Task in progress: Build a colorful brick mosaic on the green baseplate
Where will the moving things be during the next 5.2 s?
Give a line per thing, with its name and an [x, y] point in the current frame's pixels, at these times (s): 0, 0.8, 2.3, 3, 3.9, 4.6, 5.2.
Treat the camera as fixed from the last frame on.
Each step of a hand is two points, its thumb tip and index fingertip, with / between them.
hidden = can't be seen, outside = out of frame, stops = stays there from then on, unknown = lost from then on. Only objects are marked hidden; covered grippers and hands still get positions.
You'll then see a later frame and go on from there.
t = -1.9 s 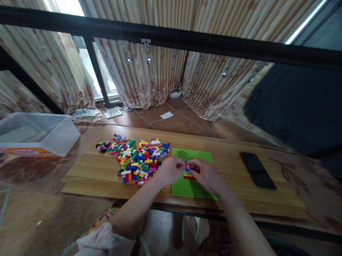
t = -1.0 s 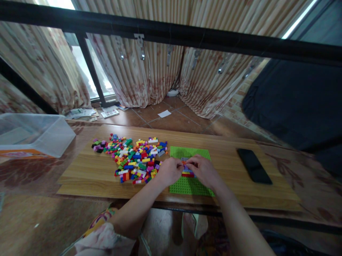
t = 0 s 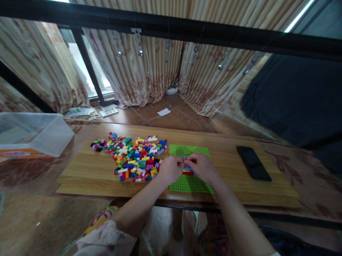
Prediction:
left hand: [182, 163]/[184, 168] [183, 163]/[184, 169] [184, 164]/[184, 169] [184, 164]/[183, 168] [153, 137]/[155, 142] [155, 140]/[157, 144] [158, 141]/[160, 144]
right hand: [186, 161]/[186, 164] [187, 161]/[187, 165] [187, 162]/[189, 164] [189, 164]/[189, 164] [166, 168]/[164, 167] [160, 173]/[156, 172] [157, 172]/[155, 174]

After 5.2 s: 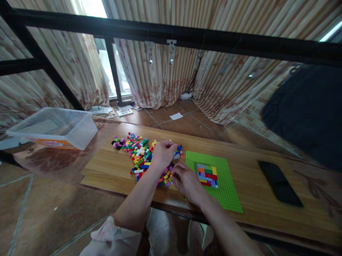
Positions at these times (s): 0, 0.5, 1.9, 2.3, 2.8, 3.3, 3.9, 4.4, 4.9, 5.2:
small yellow brick: [172, 175] [193, 160] [200, 170] [199, 171] hidden hidden hidden [200, 173] stops
left hand: [177, 145]/[178, 149] [191, 155]/[192, 153] [200, 174]/[201, 174] [196, 173]/[197, 176] [197, 172]/[199, 177] [196, 170]/[200, 174] stops
right hand: [173, 177]/[170, 178] [194, 159]/[193, 161] [213, 159]/[210, 160] [204, 169]/[200, 170] [202, 170]/[199, 172] [205, 172]/[200, 173] [205, 172]/[200, 173] stops

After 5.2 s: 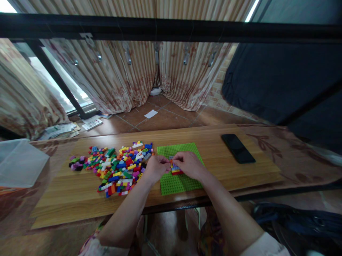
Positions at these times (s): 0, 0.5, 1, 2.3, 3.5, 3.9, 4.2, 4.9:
small lavender brick: hidden hidden hidden [150, 173] [185, 169] stops
left hand: [170, 166]/[171, 166] [170, 165]/[171, 167] [169, 165]/[171, 168] [141, 149]/[144, 152] [171, 161]/[173, 161] [171, 161]/[173, 161] [171, 161]/[173, 161] [172, 164]/[175, 163]
right hand: [174, 161]/[172, 163] [175, 161]/[172, 164] [175, 157]/[172, 160] [153, 174]/[149, 175] [187, 169]/[185, 169] [188, 167]/[187, 166] stops

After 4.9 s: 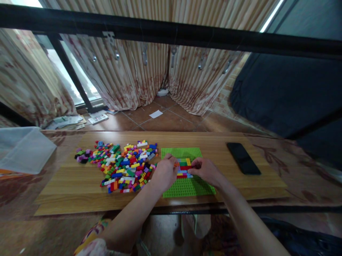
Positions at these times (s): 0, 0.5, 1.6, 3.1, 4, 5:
small blue brick: hidden hidden [151, 168] [195, 169] [192, 171] [190, 172]
left hand: [176, 167]/[178, 166] [175, 164]/[177, 163] [145, 148]/[149, 148] [167, 161]/[170, 163] [171, 163]/[173, 165] [175, 170]/[176, 168]
right hand: [189, 171]/[191, 168] [200, 150]/[201, 156] [155, 170]/[152, 172] [194, 169]/[194, 168] [192, 170]/[192, 171] [189, 171]/[191, 170]

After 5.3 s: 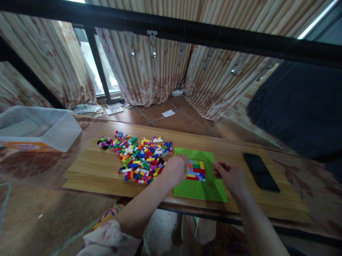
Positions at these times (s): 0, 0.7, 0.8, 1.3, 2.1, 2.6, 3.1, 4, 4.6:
small pale pink brick: hidden [167, 163] [166, 164] [168, 156] [191, 150] [209, 175] [205, 176] stops
left hand: [186, 164]/[188, 164] [163, 143]/[166, 143] [162, 143]/[166, 144] [165, 149]/[168, 151] [182, 158]/[180, 155] [184, 162]/[184, 162] [186, 165]/[187, 164] stops
right hand: [212, 162]/[213, 165] [172, 166]/[168, 164] [169, 166]/[166, 163] [170, 159]/[168, 159] [193, 152]/[191, 152] [209, 176]/[209, 176] [205, 177]/[206, 178] [206, 174]/[206, 178] [205, 174]/[206, 177]

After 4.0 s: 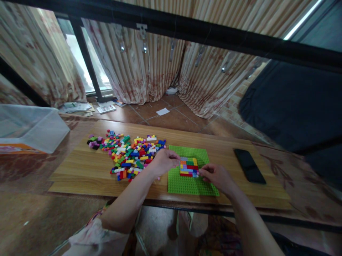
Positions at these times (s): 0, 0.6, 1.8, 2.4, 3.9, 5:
small pale pink brick: [198, 174] [197, 173] [197, 173] [189, 163] [196, 174] hidden
left hand: [179, 163]/[181, 163] [179, 163]/[181, 163] [185, 166]/[185, 164] [192, 164]/[190, 160] [186, 165]/[187, 164] [166, 146]/[167, 145]
right hand: [199, 171]/[199, 174] [198, 171]/[199, 173] [198, 170]/[199, 174] [190, 164]/[187, 165] [195, 172]/[198, 172] [162, 181]/[159, 180]

